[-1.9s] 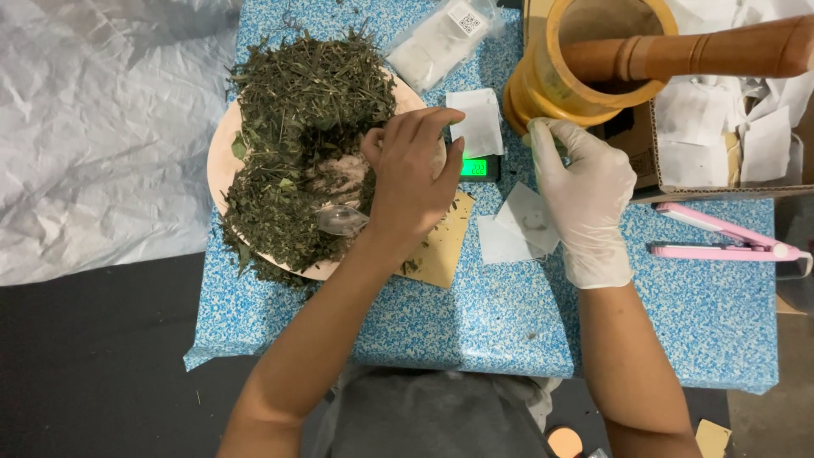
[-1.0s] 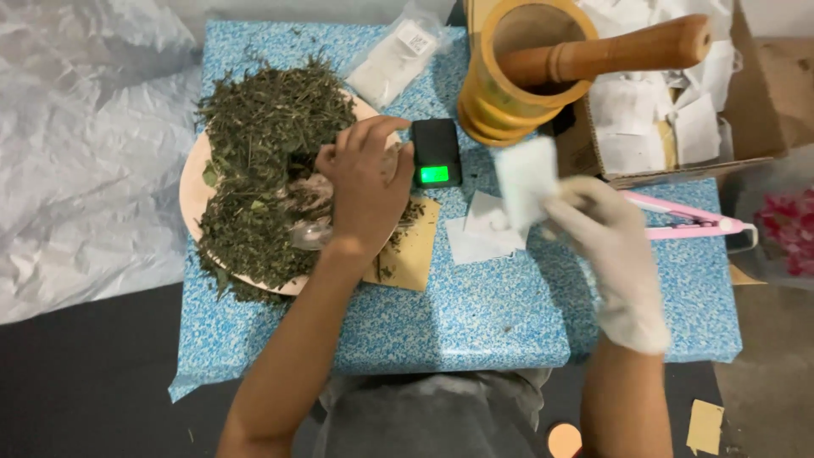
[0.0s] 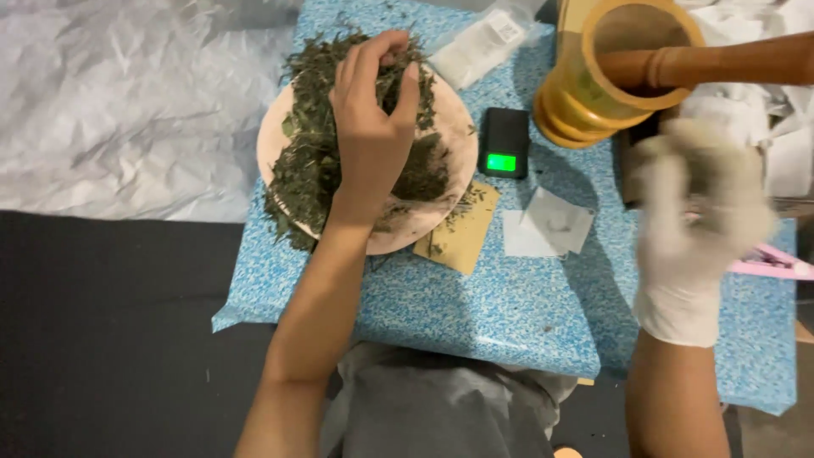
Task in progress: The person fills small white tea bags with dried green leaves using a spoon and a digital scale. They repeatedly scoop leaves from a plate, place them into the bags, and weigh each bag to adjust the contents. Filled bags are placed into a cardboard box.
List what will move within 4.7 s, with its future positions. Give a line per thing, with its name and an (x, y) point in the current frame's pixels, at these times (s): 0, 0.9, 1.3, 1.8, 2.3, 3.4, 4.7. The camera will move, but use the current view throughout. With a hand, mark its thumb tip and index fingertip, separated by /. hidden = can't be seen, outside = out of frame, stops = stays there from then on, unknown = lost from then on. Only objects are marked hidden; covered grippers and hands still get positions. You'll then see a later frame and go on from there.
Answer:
white tea bag: (557, 220) (549, 216) (564, 198) (536, 178) (535, 180) (498, 198) (343, 100)
clear plastic spoon: (378, 197) (378, 197) (378, 197) (378, 197) (378, 197) (378, 197) (454, 137)
left hand: (411, 71)/(410, 41) (364, 77)/(358, 46) (453, 134)/(456, 126) (526, 197)/(530, 199) (508, 180)/(511, 175) (511, 212)/(526, 182) (386, 82)/(364, 83)
right hand: (676, 142)/(667, 131) (536, 221)/(554, 190) (560, 189)/(572, 164) (554, 170)/(545, 152) (531, 193)/(541, 176) (519, 213)/(504, 210) (453, 137)/(462, 130)

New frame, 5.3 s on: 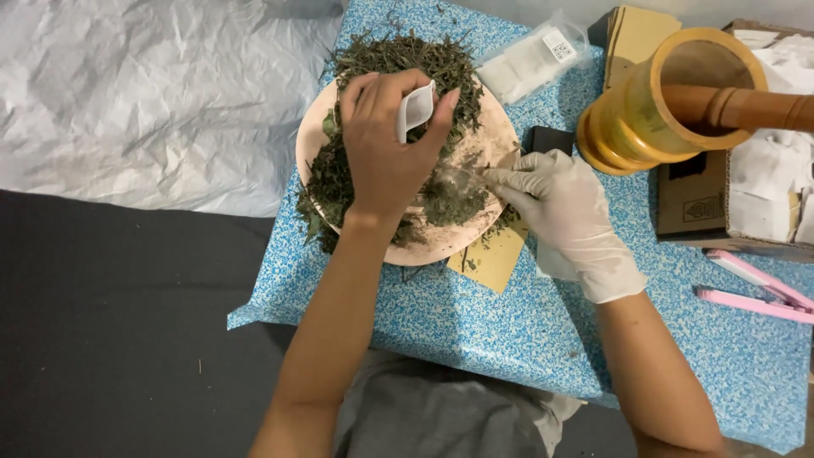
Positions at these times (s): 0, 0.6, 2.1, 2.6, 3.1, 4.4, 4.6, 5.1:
white tea bag: (415, 109) (461, 131) (447, 118) (444, 121) (461, 132) (402, 109) (385, 102) (389, 98)
clear plastic spoon: (466, 178) (525, 157) (512, 153) (469, 212) (516, 179) (533, 150) (457, 216) (446, 205)
left hand: (456, 97)/(432, 89) (488, 132)/(474, 127) (475, 125)/(459, 108) (471, 125)/(457, 117) (488, 137)/(472, 130) (448, 102)/(440, 115) (420, 81)/(421, 104) (427, 84)/(420, 97)
right hand: (493, 189)/(490, 171) (567, 175)/(564, 154) (529, 146)/(574, 170) (488, 216)/(506, 205) (560, 194)/(550, 172) (573, 153)/(588, 141) (496, 234)/(493, 231) (480, 220)/(477, 215)

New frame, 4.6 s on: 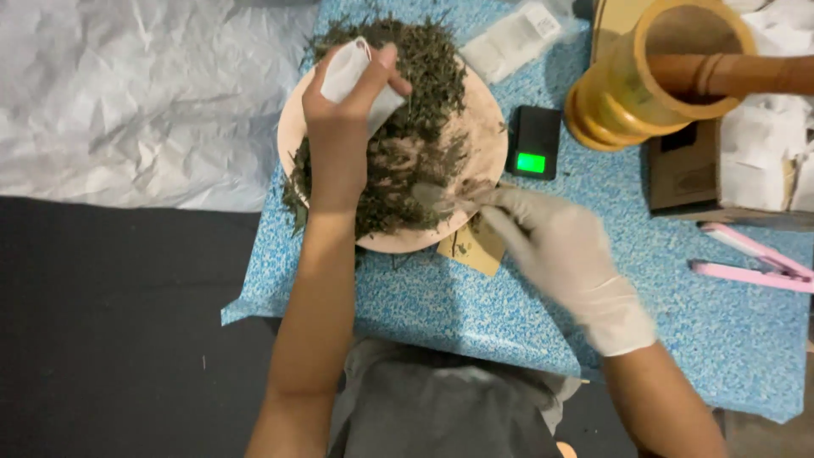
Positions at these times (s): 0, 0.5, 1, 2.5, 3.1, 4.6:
white tea bag: (357, 83) (362, 79) (370, 80) (458, 137) (471, 140) (552, 122)
clear plastic spoon: (440, 198) (430, 189) hidden (490, 144) (490, 126) (382, 181)
left hand: (391, 59)/(395, 84) (399, 62)/(394, 76) (414, 75)/(406, 82) (466, 151)/(464, 138) (484, 155)/(481, 117) (544, 102)/(524, 84)
right hand: (482, 216)/(479, 213) (467, 203)/(464, 198) (517, 153)/(512, 140) (534, 149)/(534, 127) (589, 62)/(604, 99) (574, 141)/(583, 123)

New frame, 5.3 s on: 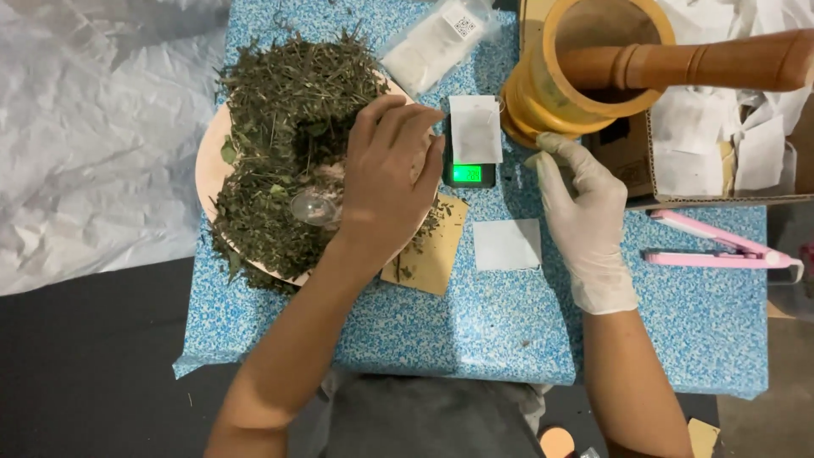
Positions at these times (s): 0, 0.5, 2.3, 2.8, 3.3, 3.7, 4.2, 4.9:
white tea bag: (476, 129) (476, 129) (476, 129) (476, 129) (476, 129) (476, 129) outside outside
white tea bag: (507, 244) (507, 244) (507, 244) (507, 244) (497, 256) (522, 239) (514, 232) (525, 263)
left hand: (438, 138)/(442, 116) (437, 138)/(441, 117) (451, 154)/(470, 132) (254, 100)/(241, 57) (490, 221)/(509, 188) (520, 239)/(517, 230) (514, 233)/(504, 220) (501, 256)/(496, 253)
right hand: (545, 155)/(541, 137) (538, 160)/(535, 142) outside (563, 256)/(578, 242) (524, 261)/(539, 245) (754, 165)/(768, 161) (801, 113)/outside (648, 327)/(603, 283)

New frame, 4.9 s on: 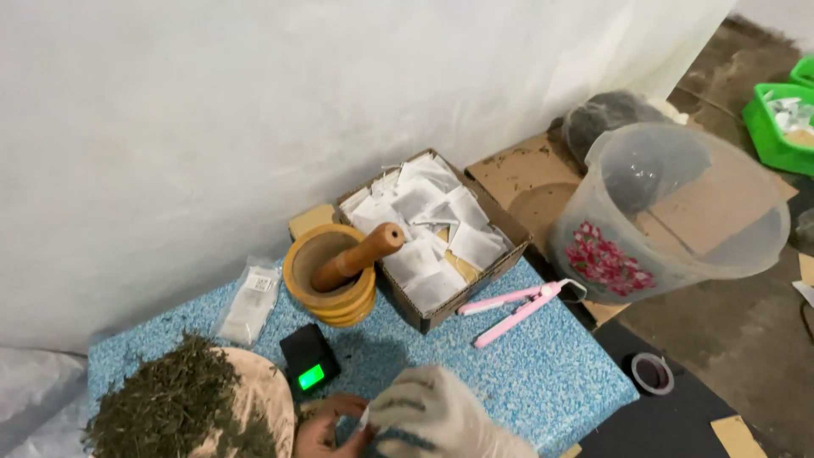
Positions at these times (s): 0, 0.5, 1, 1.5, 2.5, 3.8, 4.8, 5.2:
white tea bag: (365, 417) (334, 445) outside outside outside outside outside outside
clear plastic spoon: outside outside outside outside (254, 436) (252, 427) (254, 452) (257, 449)
left hand: (372, 415)/(369, 414) (387, 421)/(396, 396) outside/(343, 455) outside outside (243, 457)/(227, 453) outside/(241, 447) (265, 451)/(247, 441)
right hand: (378, 438)/(368, 416) (373, 443)/(356, 430) outside outside (288, 411)/(284, 410) (293, 403)/(275, 392) (292, 423)/(278, 410) (279, 434)/(272, 425)

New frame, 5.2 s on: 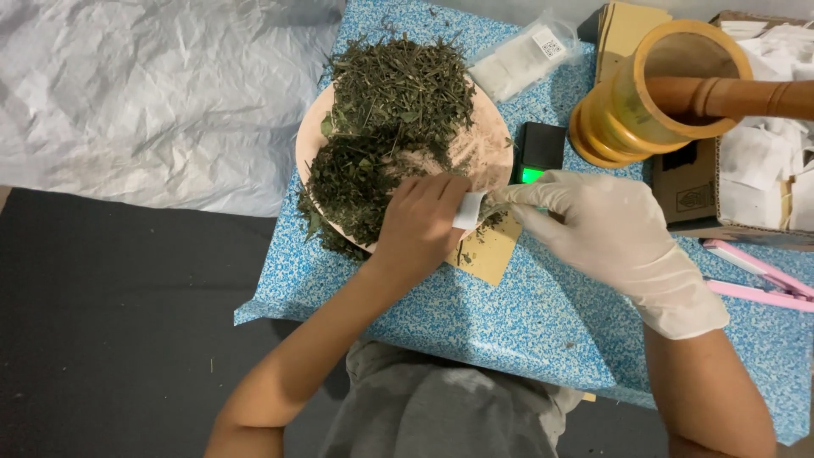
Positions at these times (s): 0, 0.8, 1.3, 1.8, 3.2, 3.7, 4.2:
white tea bag: (468, 210) (478, 223) (464, 216) (429, 197) (441, 207) (471, 216) (471, 213)
clear plastic spoon: (492, 204) (503, 213) (511, 209) (522, 161) (497, 193) (489, 212) (487, 207)
left hand: (468, 209)/(470, 189) (489, 222)/(488, 204) (493, 226)/(482, 198) (458, 198)/(448, 183) (452, 206)/(444, 190) (465, 215)/(468, 210) (488, 227)/(477, 205)
right hand: (517, 208)/(505, 195) (551, 185)/(566, 193) (576, 163)/(619, 185) (572, 129)/(611, 159) (544, 204)/(540, 184) (524, 204)/(559, 226) (557, 191)/(590, 214)

